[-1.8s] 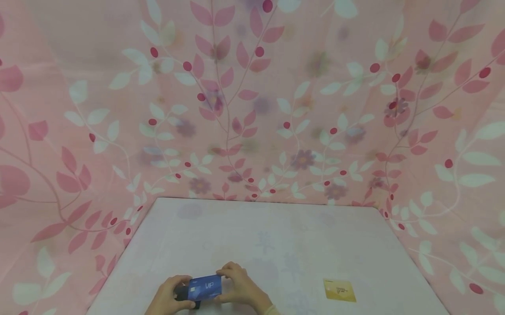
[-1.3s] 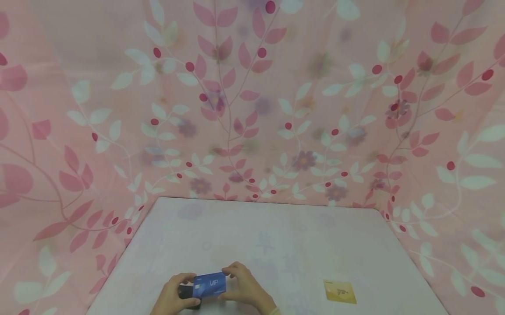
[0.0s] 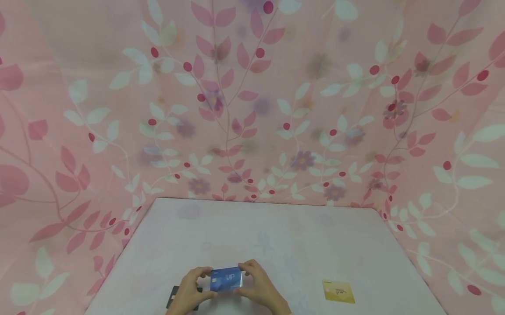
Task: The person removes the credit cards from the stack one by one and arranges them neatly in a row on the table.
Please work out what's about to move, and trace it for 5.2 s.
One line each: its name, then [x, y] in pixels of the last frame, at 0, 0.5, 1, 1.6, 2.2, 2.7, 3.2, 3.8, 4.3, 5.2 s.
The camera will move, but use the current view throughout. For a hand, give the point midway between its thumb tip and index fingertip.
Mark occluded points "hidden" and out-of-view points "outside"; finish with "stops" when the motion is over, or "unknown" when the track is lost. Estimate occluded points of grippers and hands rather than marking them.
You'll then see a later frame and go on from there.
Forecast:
blue VIP card: [226, 279] [233, 277] [238, 276] [248, 275] [256, 273] [263, 274] [268, 273] [276, 273] [282, 273] [290, 275]
left hand: [213, 284] [220, 281] [225, 280] [234, 278] [241, 277] [250, 276] [255, 276] [264, 276] [270, 275] [279, 277]
right hand: [234, 280] [240, 277] [245, 277] [255, 276] [263, 275] [271, 275] [275, 276] [284, 276] [289, 276] [298, 277]

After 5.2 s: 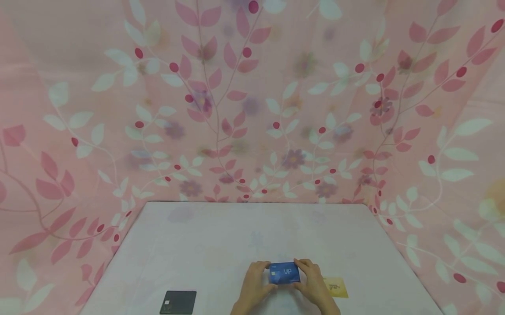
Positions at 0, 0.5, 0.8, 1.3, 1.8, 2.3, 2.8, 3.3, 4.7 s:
blue VIP card: [284, 273] [288, 274] [290, 275] [293, 275] [294, 276] [297, 276] [298, 278] [300, 278] [302, 282]
left hand: [273, 276] [276, 277] [279, 277] [282, 278] [284, 278] [286, 279] [288, 280] [290, 281] [292, 285]
right hand: [292, 275] [296, 276] [298, 277] [301, 279] [303, 279] [305, 280] [306, 282] [308, 283] [311, 286]

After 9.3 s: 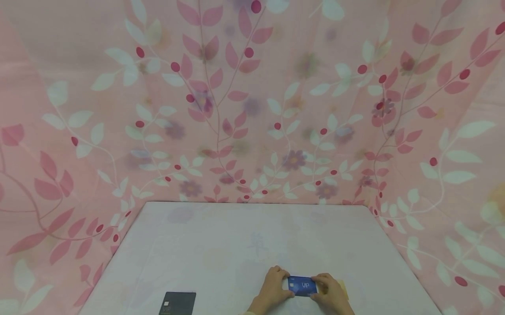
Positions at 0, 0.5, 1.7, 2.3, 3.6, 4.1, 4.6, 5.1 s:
left hand: [291, 288] [291, 288] [291, 288] [284, 280] [254, 280] [239, 281] [222, 283] [205, 284]
right hand: [311, 291] [311, 291] [311, 290] [307, 282] [275, 280] [262, 281] [252, 281] [237, 284]

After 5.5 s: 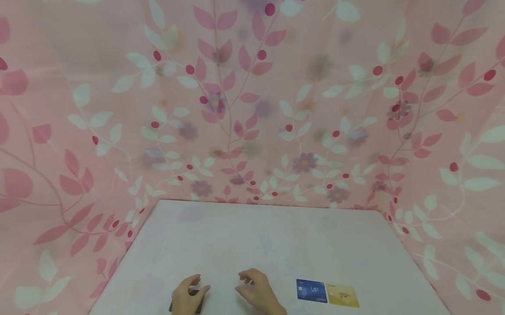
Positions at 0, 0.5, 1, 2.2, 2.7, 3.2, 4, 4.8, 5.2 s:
black chip card: [193, 295] [193, 295] [193, 295] [185, 301] stops
left hand: [201, 283] [187, 290] [172, 296] [169, 302] [181, 301] unknown
right hand: [236, 284] [219, 284] [203, 286] [179, 307] [180, 307] [186, 306] [193, 305] stops

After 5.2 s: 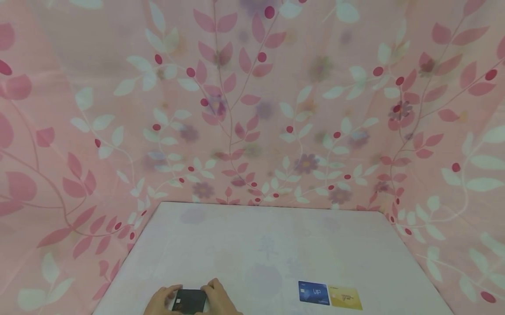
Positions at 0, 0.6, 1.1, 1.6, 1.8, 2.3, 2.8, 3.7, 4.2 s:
black chip card: [189, 301] [188, 301] [188, 300] [190, 298] [189, 297] [193, 296] [200, 292] [218, 289] [222, 286]
left hand: [181, 304] [179, 303] [178, 302] [177, 301] [177, 300] [180, 299] [189, 295] [206, 292] [211, 291]
right hand: [195, 305] [195, 305] [194, 304] [196, 301] [196, 299] [201, 299] [208, 294] [225, 293] [229, 291]

